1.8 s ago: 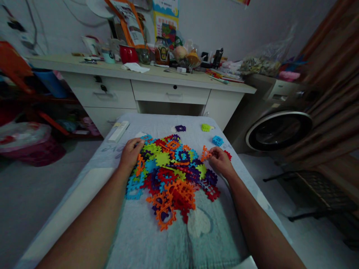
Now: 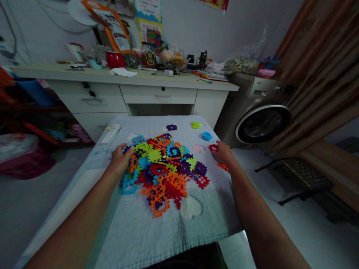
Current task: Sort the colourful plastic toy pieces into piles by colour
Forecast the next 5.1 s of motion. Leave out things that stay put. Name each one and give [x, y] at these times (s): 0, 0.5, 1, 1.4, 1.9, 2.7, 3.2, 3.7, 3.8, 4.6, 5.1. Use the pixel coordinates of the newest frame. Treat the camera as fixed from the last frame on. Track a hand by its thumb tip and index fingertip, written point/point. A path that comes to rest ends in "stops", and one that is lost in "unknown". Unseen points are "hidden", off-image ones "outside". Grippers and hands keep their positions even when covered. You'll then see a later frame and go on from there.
purple toy piece: [200, 169] [200, 169] [200, 169] [200, 169] [201, 156] [171, 125] stops
left hand: [133, 150]/[127, 147] [135, 157]/[130, 151] [135, 159]/[131, 153] [136, 160]/[132, 153] [136, 160]/[133, 154] [137, 158]/[135, 154] [137, 158]/[135, 153] [134, 158]/[135, 153] [133, 157]/[134, 152] [132, 155]/[130, 150] [134, 155]/[132, 150]
right hand: [213, 151]/[215, 143] [215, 154]/[217, 144] [223, 169]/[221, 167] [206, 173]/[204, 163] [198, 163]/[197, 152] [174, 127]/[176, 124] [191, 143]/[190, 143] [186, 160]/[187, 154] [183, 159]/[183, 152] [184, 148]/[182, 145] [165, 134]/[163, 133]

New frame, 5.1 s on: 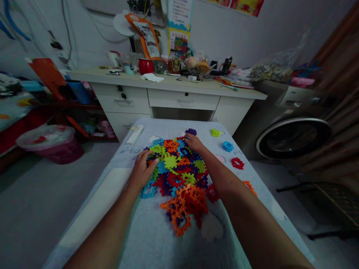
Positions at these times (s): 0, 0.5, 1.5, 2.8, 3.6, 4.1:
blue toy piece: [182, 142] [182, 142] [200, 148] [228, 145] stops
right hand: [186, 140]/[183, 138] [184, 141]/[180, 134] [205, 151]/[202, 147] [227, 144]/[232, 142] [191, 149]/[188, 148] [199, 143]/[198, 145]

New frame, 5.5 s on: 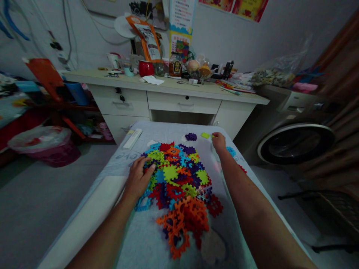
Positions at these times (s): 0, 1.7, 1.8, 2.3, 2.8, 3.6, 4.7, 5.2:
lime green toy piece: [205, 135] [211, 136] [215, 137] [215, 137] [215, 137] [215, 137] [215, 137] hidden
purple toy piece: [190, 150] [190, 150] [190, 150] [190, 150] [193, 146] [187, 137] stops
lime green toy piece: [195, 158] [195, 158] [195, 158] [195, 158] [195, 158] [195, 158] [196, 149] hidden
right hand: [213, 138]/[211, 134] [210, 136]/[211, 133] [205, 142]/[204, 140] [192, 154]/[190, 146] [196, 146]/[198, 143] [188, 137]/[191, 135] [198, 147]/[200, 147] unknown

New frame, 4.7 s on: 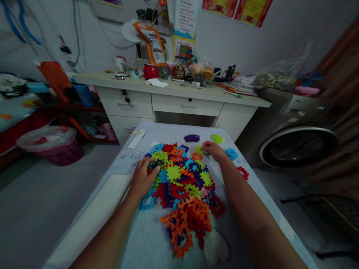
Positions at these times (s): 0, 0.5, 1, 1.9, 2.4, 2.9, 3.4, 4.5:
lime green toy piece: [199, 150] hidden hidden [219, 139] stops
orange square toy piece: [197, 157] [197, 157] [197, 157] [205, 157] [246, 183] [254, 201] [255, 198] hidden
purple toy piece: hidden hidden hidden hidden [208, 195] [208, 195] [208, 195] [215, 192]

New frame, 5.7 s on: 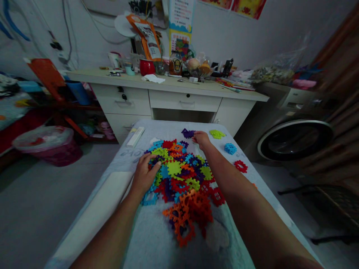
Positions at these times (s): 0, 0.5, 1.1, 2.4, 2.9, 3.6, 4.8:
purple toy piece: [183, 144] [185, 144] [194, 132] stops
blue toy piece: hidden hidden hidden [182, 148] [182, 151] [183, 159] [230, 148]

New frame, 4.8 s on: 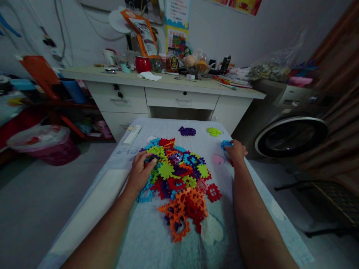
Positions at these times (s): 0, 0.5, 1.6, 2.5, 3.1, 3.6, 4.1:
blue toy piece: [181, 149] [181, 149] [220, 138] [227, 143] stops
right hand: [226, 147]/[230, 143] [198, 147]/[196, 144] [219, 141]/[221, 137] [226, 145]/[231, 144] [230, 145]/[233, 142] [234, 139]/[236, 136] [200, 157]/[197, 153]

